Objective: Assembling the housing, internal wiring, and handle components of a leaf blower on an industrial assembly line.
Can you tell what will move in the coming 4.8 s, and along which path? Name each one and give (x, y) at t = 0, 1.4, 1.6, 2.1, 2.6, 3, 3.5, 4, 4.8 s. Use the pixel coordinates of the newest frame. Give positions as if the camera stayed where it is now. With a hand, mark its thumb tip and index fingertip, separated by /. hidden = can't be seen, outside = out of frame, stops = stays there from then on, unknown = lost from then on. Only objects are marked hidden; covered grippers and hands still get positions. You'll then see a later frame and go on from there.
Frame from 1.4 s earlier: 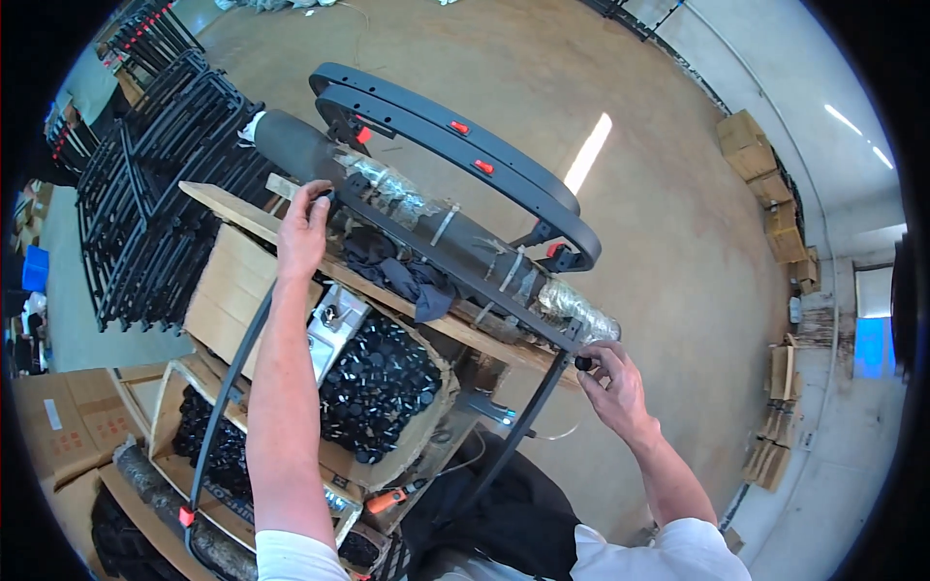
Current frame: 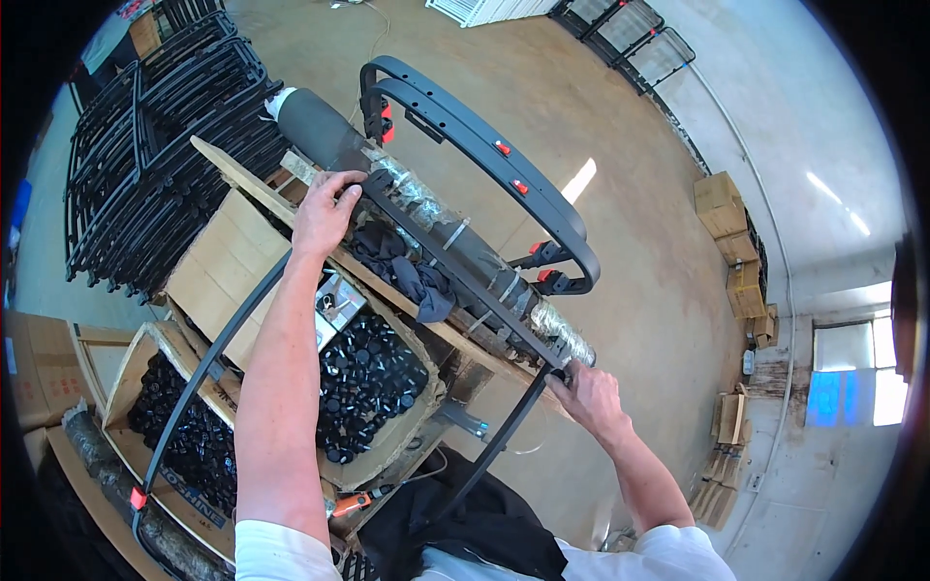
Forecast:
black tubular handle frame with red clips: (341, 392) (324, 399) (322, 399) (316, 397) (314, 401) (316, 398) (298, 409) stops
left hand: (354, 189)/(357, 174) (356, 190)/(353, 173) (361, 190)/(357, 175) (359, 189)/(358, 174) (368, 191)/(349, 165) (371, 190)/(351, 165) (381, 194)/(347, 166) (356, 185)/(322, 145) (360, 187)/(334, 179)
right hand: (555, 386)/(572, 378) (556, 396)/(578, 382) (571, 396)/(577, 377) (562, 374)/(582, 380) (553, 394)/(579, 380) (571, 401)/(586, 393) (547, 375)/(567, 371) stops

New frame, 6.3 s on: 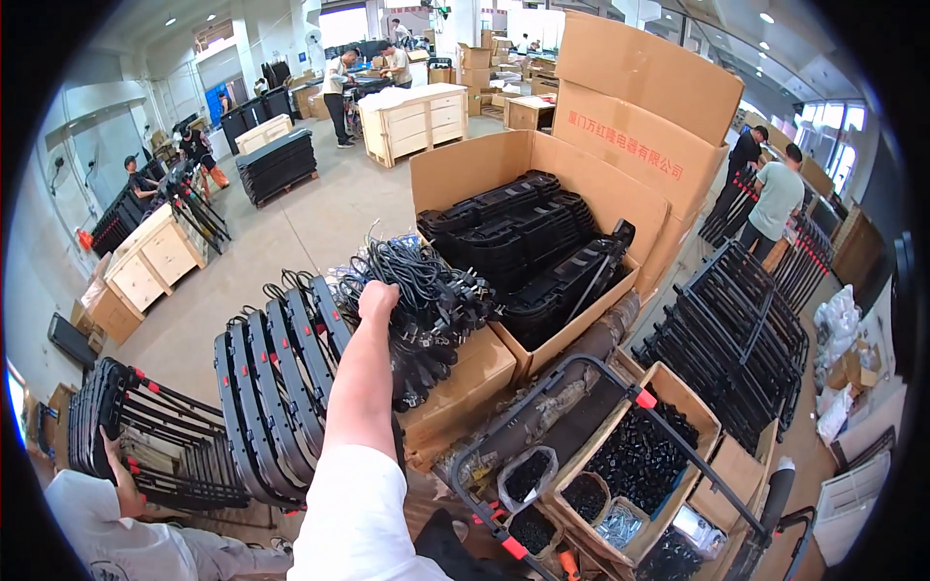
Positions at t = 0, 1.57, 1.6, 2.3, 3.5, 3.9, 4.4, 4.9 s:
black power cord with colored leads: (389, 279) (641, 484) (643, 487) outside outside outside outside outside
left hand: (391, 289)/(383, 296) (591, 500)/(584, 524) (590, 505)/(583, 529) (588, 487)/(609, 440) outside (497, 572)/(509, 561) (469, 551)/(480, 552) (450, 538)/(464, 540)
right hand: outside (734, 420)/(723, 420) (740, 423)/(729, 423) (680, 569)/outside outside outside outside outside

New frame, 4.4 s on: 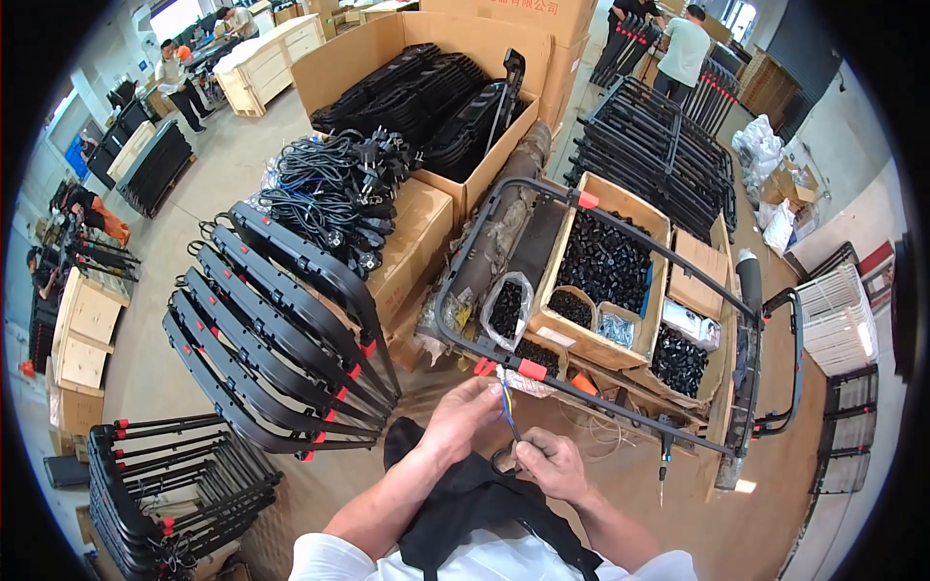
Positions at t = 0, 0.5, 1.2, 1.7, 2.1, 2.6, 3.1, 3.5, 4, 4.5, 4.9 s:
black power cord with colored leads: (516, 439) (501, 442) (472, 438) (469, 406) (462, 406) (465, 398) (460, 382) (458, 378) (473, 352) (466, 335) (459, 329)
left hand: (496, 386)/(505, 385) (470, 384)/(484, 381) (462, 395)/(468, 395) (455, 367)/(462, 372) (462, 366)/(469, 372) (458, 361)/(464, 368) (451, 423)/(454, 417) (447, 416)/(444, 427) (450, 393)/(458, 399) (450, 372)/(457, 381) (458, 373)/(461, 378)
right hand: (519, 448)/(518, 457) (504, 451)/(504, 458) (480, 454)/(482, 459) (468, 418)/(467, 423) (470, 411)/(468, 420) (468, 405)/(467, 419) (462, 380)/(453, 389) (479, 341)/(491, 354) (506, 286)/(496, 295) (468, 308)/(476, 327) (460, 299)/(471, 315)

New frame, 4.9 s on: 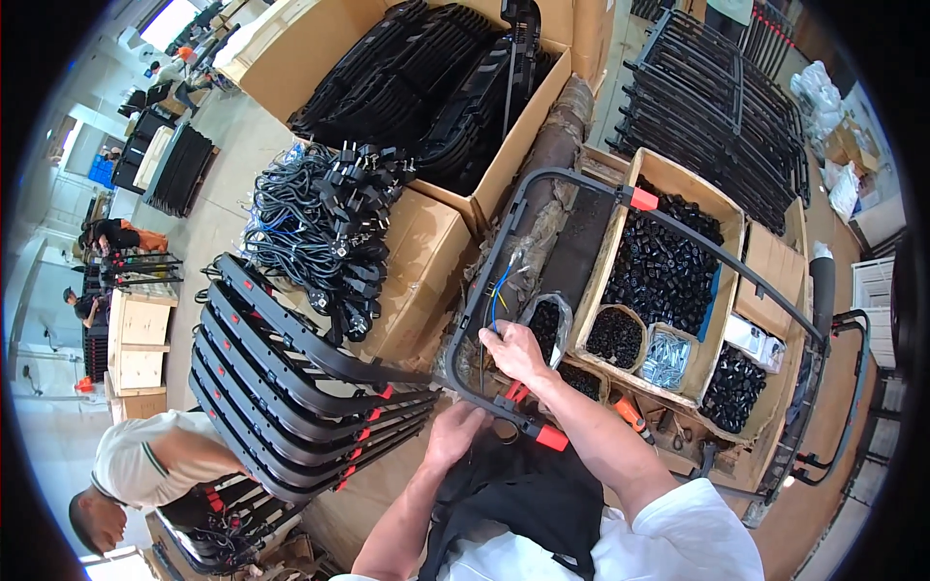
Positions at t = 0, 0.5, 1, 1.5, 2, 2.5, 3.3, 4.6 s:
black power cord with colored leads: (484, 363) (497, 363) (503, 362) (502, 358) (503, 355) (502, 364) (505, 367) (479, 406)
small black cord clip: hidden hidden hidden hidden (542, 321) (542, 321) (501, 411) (478, 407)
right hand: (483, 332)/(498, 346) (549, 320)/(555, 322) (549, 343)/(553, 341) (541, 350)/(549, 341) (536, 334)/(544, 325) (535, 328)/(546, 325) (509, 414)/(503, 411) (484, 418)/(487, 404)

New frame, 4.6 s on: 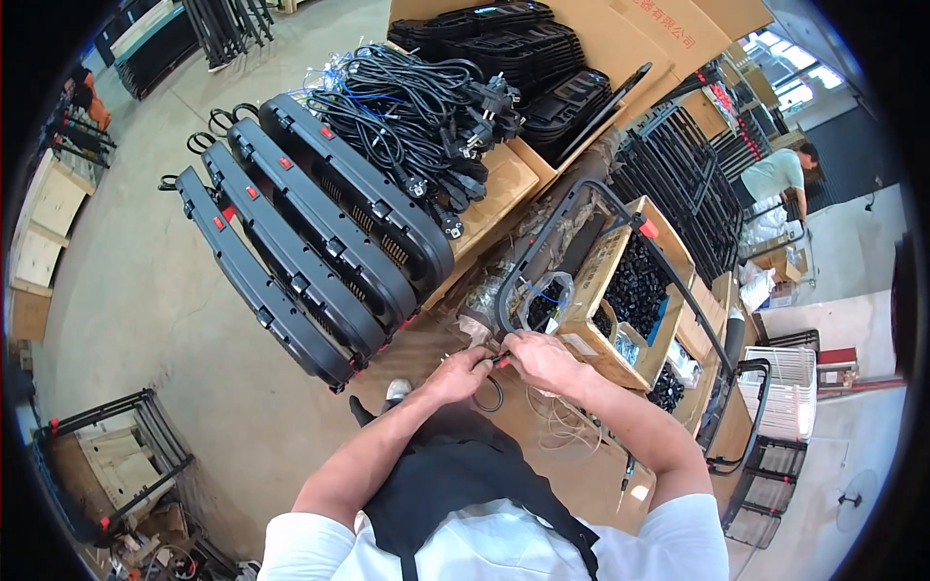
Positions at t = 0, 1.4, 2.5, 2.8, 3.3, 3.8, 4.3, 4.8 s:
black power cord with colored leads: (498, 353) (504, 358) (489, 349) (491, 351) (489, 348) (493, 345) (489, 337) (520, 327)
red-handled pliers: hidden hidden (500, 400) (474, 394) (478, 399) (480, 395) (484, 395) (486, 381)
small black cord clip: (497, 354) hidden (471, 362) (475, 361) (472, 360) (478, 359) (482, 349) (508, 348)
black tubular handle frame with red clips: (618, 312) (618, 312) (618, 312) (618, 312) (618, 312) (618, 312) (618, 312) (624, 340)
left hand: (489, 364)/(488, 361) (490, 369)/(482, 365) (469, 362)/(471, 369) (474, 365)/(476, 369) (472, 364)/(469, 370) (475, 364)/(470, 368) (468, 352)/(466, 347) (523, 319)/(505, 309)
right hand: (509, 363)/(512, 350) (496, 349)/(510, 357) (507, 393)/(495, 386) (467, 401)/(466, 398) (472, 415)/(488, 386) (473, 421)/(496, 382) (473, 422)/(506, 375) (473, 402)/(509, 366)

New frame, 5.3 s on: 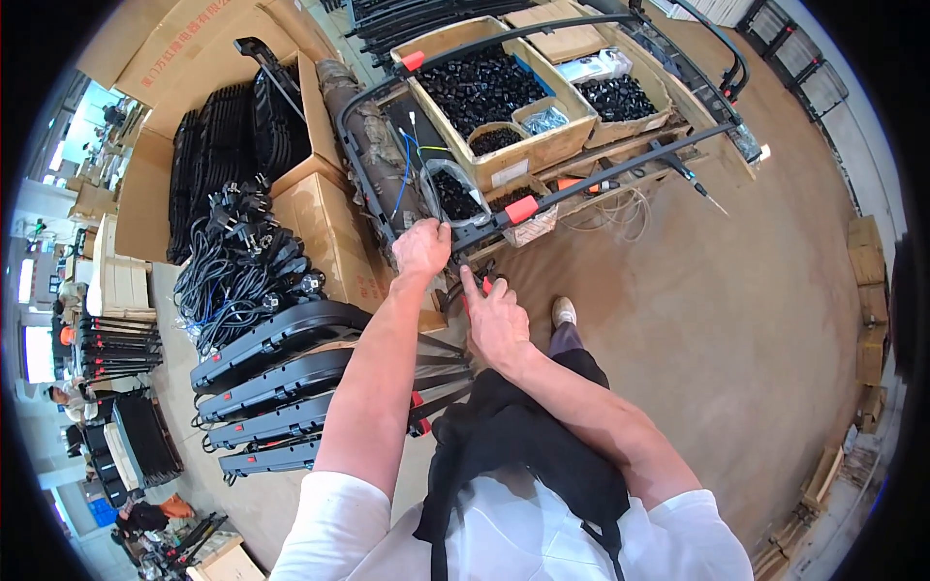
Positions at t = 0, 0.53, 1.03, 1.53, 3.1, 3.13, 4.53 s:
red-handled pliers: (482, 285) (478, 285) (481, 294) (517, 293) (481, 203) stops
black vented plastic housing cover: hidden hidden hidden hidden (286, 159) (311, 162) (377, 190)
black tubular handle frame with red clips: (530, 128) (520, 137) (520, 142) (526, 129) (493, 41) stops
left hand: (447, 225)/(435, 236) (445, 223)/(435, 235) (441, 224)/(432, 238) (444, 221)/(435, 236) (298, 215)/(291, 214) (318, 223)/(312, 221) (583, 259)/(584, 259)
right hand: (480, 321)/(469, 270) (469, 324)/(467, 269) (484, 319)/(472, 280) (515, 316)/(517, 312) (438, 159)/(433, 161) (429, 164)/(424, 166) (585, 231)/(583, 245)

